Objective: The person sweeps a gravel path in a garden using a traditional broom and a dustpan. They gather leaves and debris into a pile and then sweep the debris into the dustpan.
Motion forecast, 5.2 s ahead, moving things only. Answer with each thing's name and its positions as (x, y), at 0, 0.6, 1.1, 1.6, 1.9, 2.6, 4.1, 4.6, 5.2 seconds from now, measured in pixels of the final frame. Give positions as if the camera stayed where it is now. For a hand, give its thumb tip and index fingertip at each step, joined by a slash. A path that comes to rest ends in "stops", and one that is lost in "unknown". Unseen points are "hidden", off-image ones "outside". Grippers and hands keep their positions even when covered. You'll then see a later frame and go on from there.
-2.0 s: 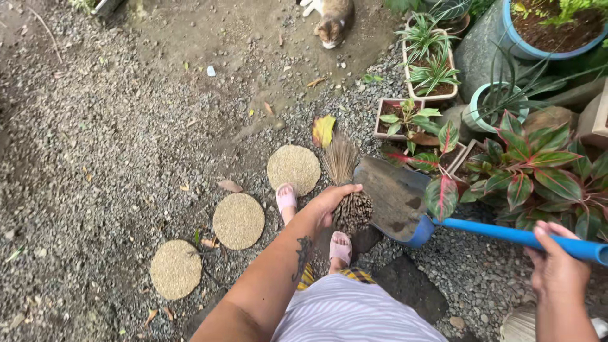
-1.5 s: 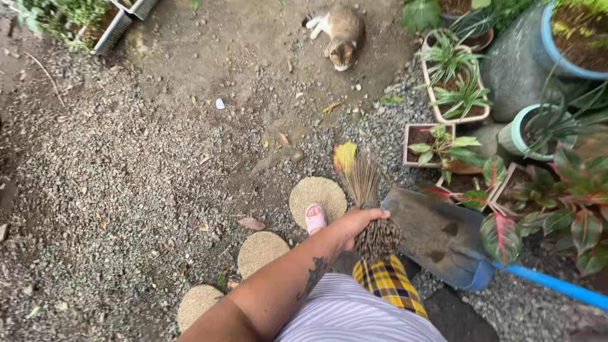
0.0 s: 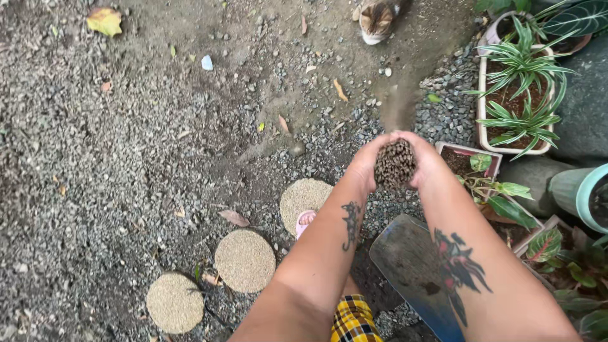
stick broom: (395, 152) (314, 172) (247, 171) (255, 127) (253, 100) (278, 18) (115, 109) (108, 58) outside
left hand: (393, 136)/(399, 144) (310, 166)/(319, 166) (242, 172)/(252, 171) (248, 115)/(262, 117) (264, 104)/(257, 113) (269, 5)/(280, 10) (107, 111)/(129, 118) (107, 53)/(126, 66) outside
right hand: (396, 131)/(391, 142) (316, 162)/(313, 172) (256, 167)/(255, 176) (256, 112)/(256, 121) (270, 98)/(265, 108) (282, 10)/(283, 20) (119, 108)/(122, 121) (109, 47)/(116, 63) outside

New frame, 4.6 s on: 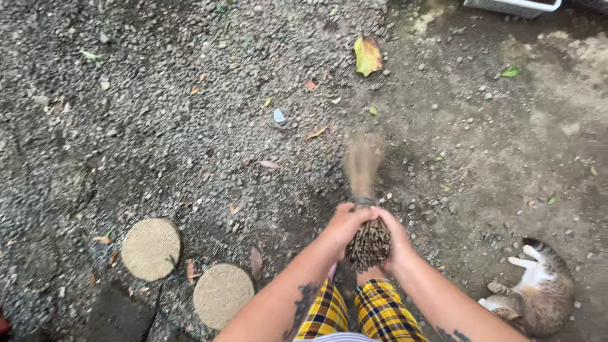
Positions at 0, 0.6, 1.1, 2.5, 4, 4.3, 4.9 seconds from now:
stick broom: (365, 204) (424, 161) (431, 147) (430, 13) outside outside outside
left hand: (371, 214)/(364, 211) (430, 166)/(431, 172) (446, 153)/(430, 151) (447, 14)/(424, 29) outside outside outside
right hand: (377, 209)/(364, 214) (434, 161)/(423, 166) (449, 152)/(435, 159) (450, 2)/(438, 13) outside outside outside

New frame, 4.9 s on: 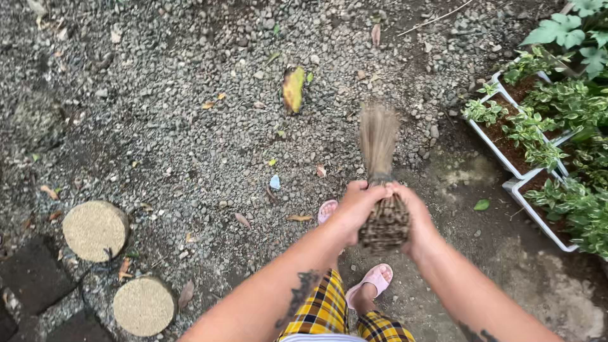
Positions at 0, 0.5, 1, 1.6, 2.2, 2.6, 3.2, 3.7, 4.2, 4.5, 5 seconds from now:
stick broom: (381, 181) (301, 137) (274, 96) (311, 61) (368, 23) (377, 5) outside outside outside outside outside
left hand: (384, 191)/(376, 190) (309, 146)/(309, 148) (284, 100)/(287, 108) (327, 65)/(313, 68) (384, 29)/(379, 40) outside/(378, 11) outside outside outside outside outside
right hand: (393, 188)/(382, 191) (313, 142)/(298, 144) (292, 98)/(278, 108) (332, 61)/(318, 73) (386, 26)/(374, 41) outside/(382, 10) outside/(254, 1) outside outside outside outside

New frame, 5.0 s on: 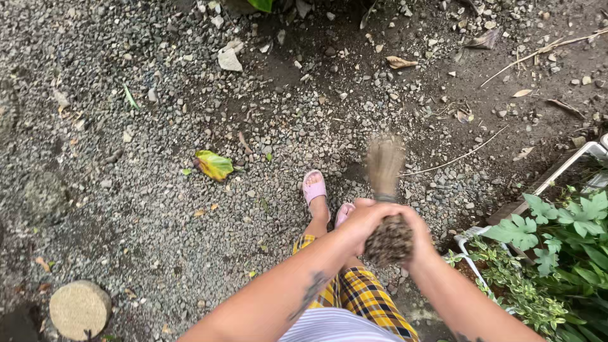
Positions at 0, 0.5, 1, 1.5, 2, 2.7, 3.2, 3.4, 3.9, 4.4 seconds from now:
stick broom: (386, 199) (421, 173) (404, 128) (407, 87) (409, 47) (347, 9) outside outside (283, 2) (235, 41)
left hand: (394, 208)/(392, 213) (447, 182)/(421, 178) (428, 138)/(398, 136) (423, 84)/(417, 90) (423, 29)/(418, 41) outside/(350, 17) outside outside outside/(281, 9) (241, 28)/(241, 52)
right hand: (398, 205)/(384, 214) (443, 180)/(424, 183) (423, 132)/(408, 136) (428, 85)/(416, 97) (421, 48)/(413, 59) outside/(366, 3) outside outside outside (248, 28)/(250, 40)

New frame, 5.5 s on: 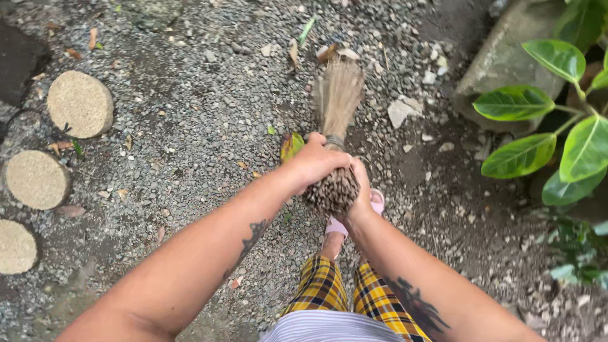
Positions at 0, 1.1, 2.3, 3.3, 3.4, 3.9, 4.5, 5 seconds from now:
stick broom: (333, 143) (277, 164) (270, 169) (198, 299) (209, 323) (189, 333) (159, 307) (149, 327)
large yellow leaf: (292, 146) hidden (298, 76) (303, 73) stops
left hand: (345, 161)/(324, 144) (288, 156)/(280, 153) (274, 182)/(281, 175) (202, 321)/(207, 305) (202, 336)/(211, 321) outside/(202, 338) (147, 332)/(171, 313) (147, 321)/(162, 311)
right hand: (350, 156)/(333, 155) (283, 149)/(261, 155) (280, 169)/(281, 177) (206, 300)/(203, 287) (214, 315)/(219, 315) (193, 336)/(189, 324) (168, 307)/(175, 284) (144, 318)/(152, 324)

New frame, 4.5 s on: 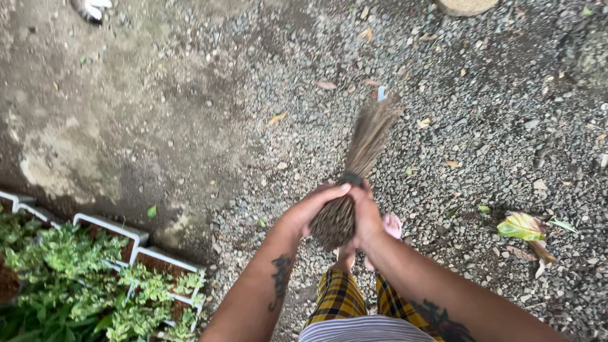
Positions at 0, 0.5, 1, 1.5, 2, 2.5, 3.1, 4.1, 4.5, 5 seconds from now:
stick broom: (351, 180) (294, 143) (342, 91) (369, 35) outside outside outside outside outside outside
left hand: (343, 188)/(346, 194) (300, 140)/(305, 148) (358, 88)/(354, 102) (379, 44)/(374, 55) outside outside outside outside outside outside
right hand: (351, 189)/(360, 179) (308, 140)/(299, 147) (362, 88)/(341, 102) (395, 33)/(363, 48) outside outside outside outside outside outside

